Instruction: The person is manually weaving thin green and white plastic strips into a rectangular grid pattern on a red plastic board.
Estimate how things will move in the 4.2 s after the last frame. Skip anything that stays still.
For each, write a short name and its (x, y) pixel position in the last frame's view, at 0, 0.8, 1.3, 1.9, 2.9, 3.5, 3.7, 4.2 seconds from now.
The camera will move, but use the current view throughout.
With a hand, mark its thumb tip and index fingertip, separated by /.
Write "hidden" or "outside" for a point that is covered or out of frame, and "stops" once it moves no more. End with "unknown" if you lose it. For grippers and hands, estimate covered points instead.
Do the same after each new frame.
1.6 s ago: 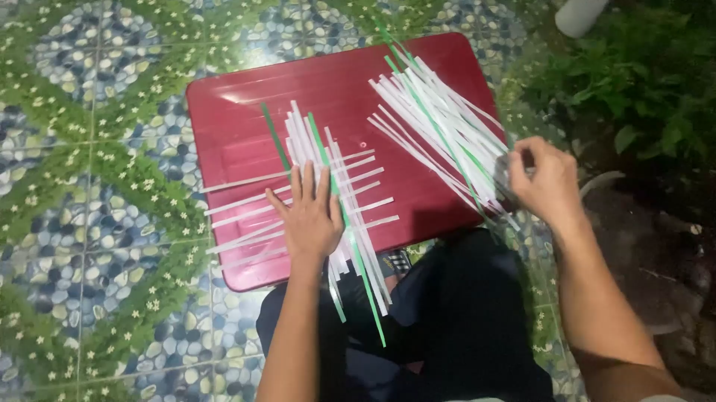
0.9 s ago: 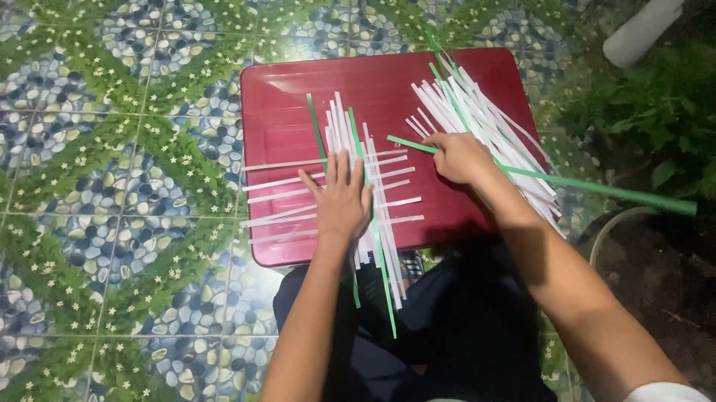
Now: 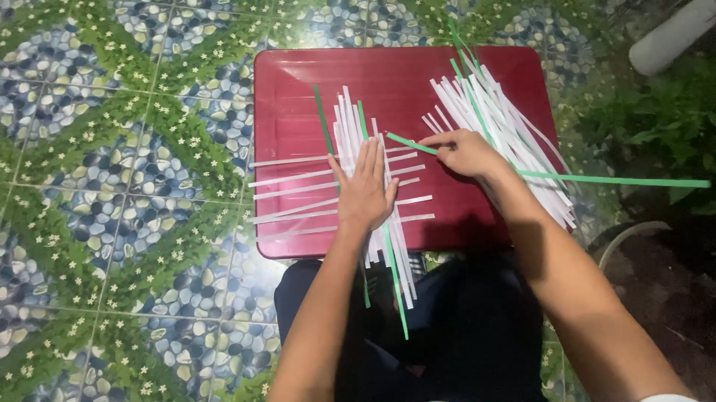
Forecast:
long green plastic strip: (539, 175) (532, 152) (527, 140) (524, 140) hidden hidden (497, 154) (515, 141)
right hand: (444, 154)/(422, 146) (434, 144)/(422, 142) (422, 138)/(409, 133) (417, 137)/(410, 133) (392, 147)/(385, 134) (386, 135)/(379, 136) (392, 137)/(389, 137) (404, 139)/(403, 141)

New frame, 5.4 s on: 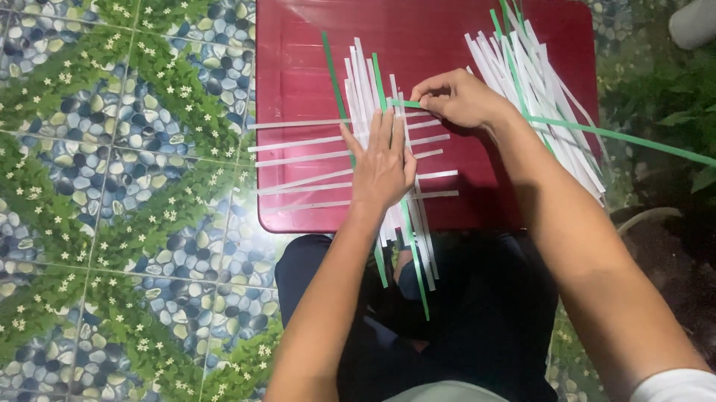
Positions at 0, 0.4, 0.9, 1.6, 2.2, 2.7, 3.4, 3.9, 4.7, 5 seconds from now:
long green plastic strip: (548, 121) (548, 115) (544, 112) (537, 109) (515, 56) (508, 52) (499, 53) (494, 52) (488, 54) (484, 56)
right hand: (421, 100)/(413, 107) (416, 100)/(408, 104) (410, 104)/(408, 105) (412, 103)/(406, 105) (384, 79)/(381, 54) (375, 85)/(364, 60) (370, 79)/(353, 61) (366, 90)/(351, 58) (389, 74)/(361, 55) (385, 70)/(356, 55)

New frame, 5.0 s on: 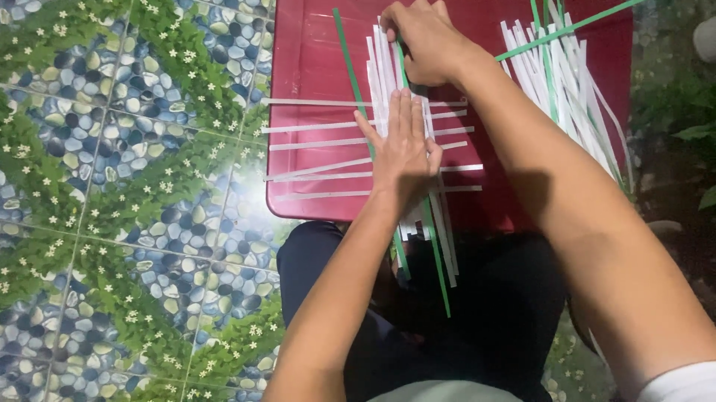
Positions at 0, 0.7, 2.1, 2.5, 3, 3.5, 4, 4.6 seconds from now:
long green plastic strip: (528, 46) (527, 42) (544, 62) (547, 73) (551, 82) (551, 82) (545, 85) (542, 99)
right hand: (417, 52)/(387, 31) (417, 82)/(399, 74) (411, 91)/(399, 73) (413, 90)/(400, 73) (413, 87)/(401, 69) (433, 82)/(418, 48) (436, 78)/(430, 84) (428, 76)/(425, 82)

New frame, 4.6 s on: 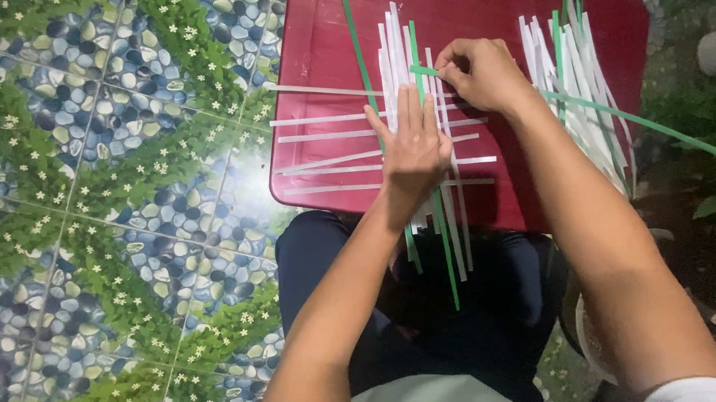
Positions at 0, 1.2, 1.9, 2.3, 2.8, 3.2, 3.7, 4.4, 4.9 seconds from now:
long green plastic strip: (559, 97) (711, 65) (603, 195) (602, 207) (609, 140) (595, 104) (594, 100) (576, 183) (568, 124)
left hand: (437, 131)/(427, 97) (436, 133)/(430, 94) (438, 132)/(432, 95) (436, 131)/(433, 94) (439, 129)/(434, 90) (442, 131)/(434, 89) (445, 130)/(434, 90) (451, 148)/(445, 109) (449, 160)/(414, 116)
right hand: (443, 67)/(439, 73) (536, 33)/(529, 29) (478, 142)/(465, 140) (475, 143)/(463, 134) (489, 81)/(477, 77) (473, 75)/(459, 77) (476, 72)/(460, 74) (474, 109)/(459, 97) (442, 93)/(433, 84)

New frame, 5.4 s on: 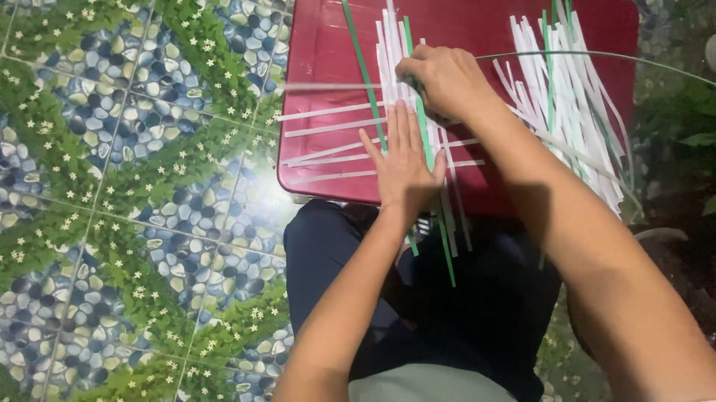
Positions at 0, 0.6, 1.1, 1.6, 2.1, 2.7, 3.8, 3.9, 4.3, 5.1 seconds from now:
long green plastic strip: (543, 53) (547, 49) (550, 53) (544, 37) (546, 53) (548, 71) (547, 128) (549, 129) (569, 144) (564, 111)
left hand: (442, 149)/(409, 106) (442, 149)/(407, 107) (444, 148)/(408, 105) (443, 145)/(407, 105) (445, 145)/(406, 105) (442, 147)/(408, 105) (432, 141)/(408, 104) (434, 141)/(409, 104) (439, 146)/(435, 108) (439, 147)/(434, 108)
right hand: (427, 80)/(403, 74) (425, 68)/(406, 67) (432, 75)/(418, 75) (423, 75)/(408, 75) (424, 83)/(408, 79) (430, 84)/(413, 80) (432, 142)/(423, 103) (434, 142)/(424, 103) (446, 92)/(450, 56) (441, 120)/(429, 65)

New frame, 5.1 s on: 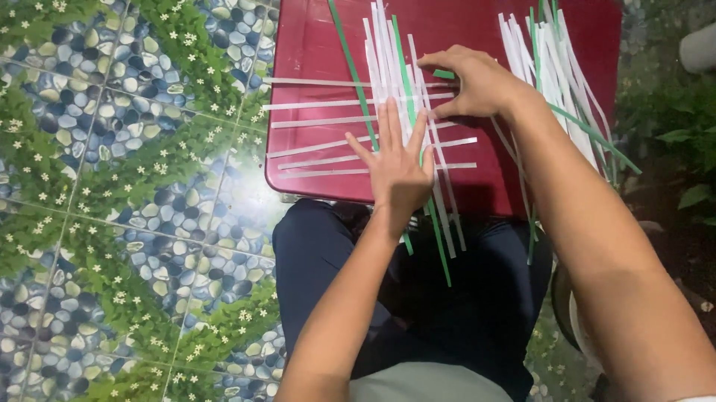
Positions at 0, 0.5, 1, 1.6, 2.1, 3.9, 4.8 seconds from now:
long green plastic strip: (554, 109) (551, 96) (558, 98) (548, 92) (509, 55) hidden (514, 84)
left hand: (431, 145)/(425, 106) (430, 145)/(425, 106) (431, 145)/(426, 106) (431, 144)/(425, 105) (428, 147)/(417, 142) (431, 147)/(425, 107) (429, 143)/(422, 113)
right hand: (433, 119)/(420, 63) (435, 125)/(422, 66) (447, 91)/(445, 80) (443, 83)/(437, 64) (365, 132)/(347, 80) (450, 27)/outside (418, 91)/(402, 81)

